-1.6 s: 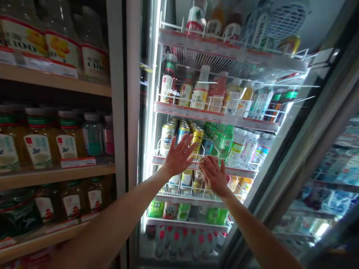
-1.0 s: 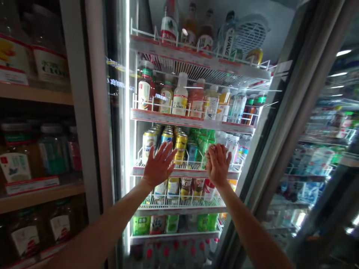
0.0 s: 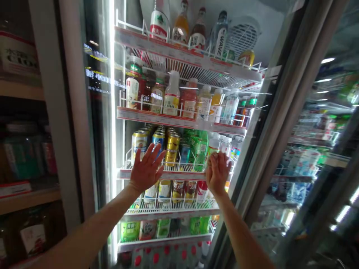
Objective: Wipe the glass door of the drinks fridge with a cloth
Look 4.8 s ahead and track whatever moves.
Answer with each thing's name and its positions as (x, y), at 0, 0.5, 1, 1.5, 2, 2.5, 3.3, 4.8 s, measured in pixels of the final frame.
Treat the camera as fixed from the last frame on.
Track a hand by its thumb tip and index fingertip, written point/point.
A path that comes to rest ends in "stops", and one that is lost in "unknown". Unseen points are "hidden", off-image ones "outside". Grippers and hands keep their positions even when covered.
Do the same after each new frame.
crumpled beige patterned cloth: (215, 161) (216, 157) (226, 154) (236, 147) (237, 147) (228, 149) (244, 138) (207, 130)
left hand: (164, 165)/(167, 151) (164, 166)/(166, 151) (164, 166)/(166, 151) (164, 166)/(166, 151) (163, 165)/(166, 151) (164, 165)/(167, 151) (151, 138)/(149, 120) (209, 137)/(215, 124)
right hand: (210, 166)/(212, 155) (208, 160)/(210, 148) (215, 158)/(221, 146) (227, 150)/(235, 138) (233, 148)/(239, 136) (225, 152)/(228, 140) (237, 139)/(246, 127) (224, 138)/(236, 122)

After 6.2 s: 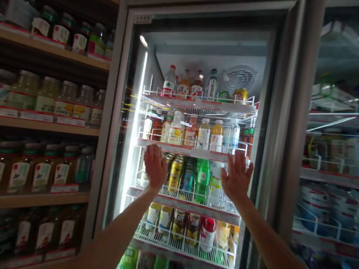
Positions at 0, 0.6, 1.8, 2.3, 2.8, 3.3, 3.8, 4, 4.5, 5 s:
crumpled beige patterned cloth: (155, 157) (156, 162) (140, 128) (171, 132) (169, 123) (164, 127) (161, 126) (159, 127) (142, 124) (135, 135)
left hand: (163, 157)/(160, 145) (162, 169)/(162, 157) (152, 133)/(149, 122) (179, 140)/(181, 128) (181, 136)/(181, 123) (174, 134)/(175, 122) (168, 133)/(169, 121) (166, 134)/(170, 124) (155, 130)/(155, 119) (148, 143)/(146, 132)
right hand: (221, 165)/(228, 150) (213, 149)/(219, 135) stops

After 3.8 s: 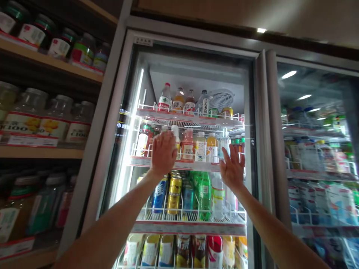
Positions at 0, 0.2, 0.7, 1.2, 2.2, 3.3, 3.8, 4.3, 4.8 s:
crumpled beige patterned cloth: (167, 142) (165, 142) (145, 140) (138, 153) (166, 159) (168, 167) (177, 182) (161, 189) (149, 192)
left hand: (175, 149)/(175, 136) (172, 150)/(176, 139) (161, 146)/(159, 134) (152, 162)/(150, 149) (173, 166)/(177, 154) (176, 174)/(177, 162) (180, 188)/(184, 176) (167, 196)/(170, 184) (158, 199)/(160, 187)

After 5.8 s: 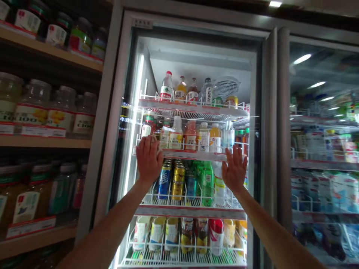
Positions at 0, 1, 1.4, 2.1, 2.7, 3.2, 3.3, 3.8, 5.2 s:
crumpled beige patterned cloth: (151, 148) (186, 155) (181, 148) (168, 136) (173, 153) (151, 156) (146, 155) (129, 148) (144, 185)
left hand: (164, 154)/(163, 143) (188, 162)/(194, 152) (186, 158)/(191, 147) (181, 144)/(180, 132) (178, 158)/(181, 146) (160, 160)/(159, 149) (155, 161)/(155, 150) (143, 152)/(137, 140) (152, 192)/(153, 180)

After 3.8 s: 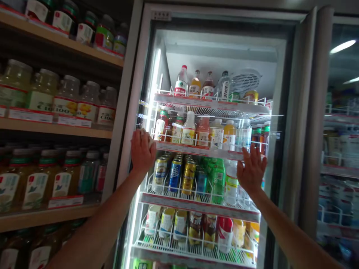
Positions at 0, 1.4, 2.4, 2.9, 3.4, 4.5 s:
crumpled beige patterned cloth: (145, 140) (157, 176) (164, 198) (162, 193) (157, 173) (181, 173)
left hand: (158, 145)/(153, 133) (165, 184)/(166, 172) (171, 204)/(174, 193) (170, 199)/(172, 187) (167, 180)/(167, 168) (183, 178)/(188, 167)

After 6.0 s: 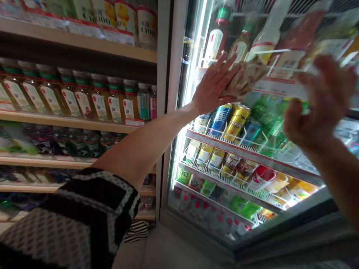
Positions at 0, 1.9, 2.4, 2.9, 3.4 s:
crumpled beige patterned cloth: (243, 78) (312, 113) outside (358, 137) outside
left hand: (237, 101)/(238, 66) (193, 88)/(196, 62) (194, 88)/(197, 61) (196, 89)/(195, 64) (195, 92)/(192, 69)
right hand: (270, 97)/(272, 78) (288, 119)/(300, 98) (340, 140)/outside (327, 141)/outside (348, 146)/outside

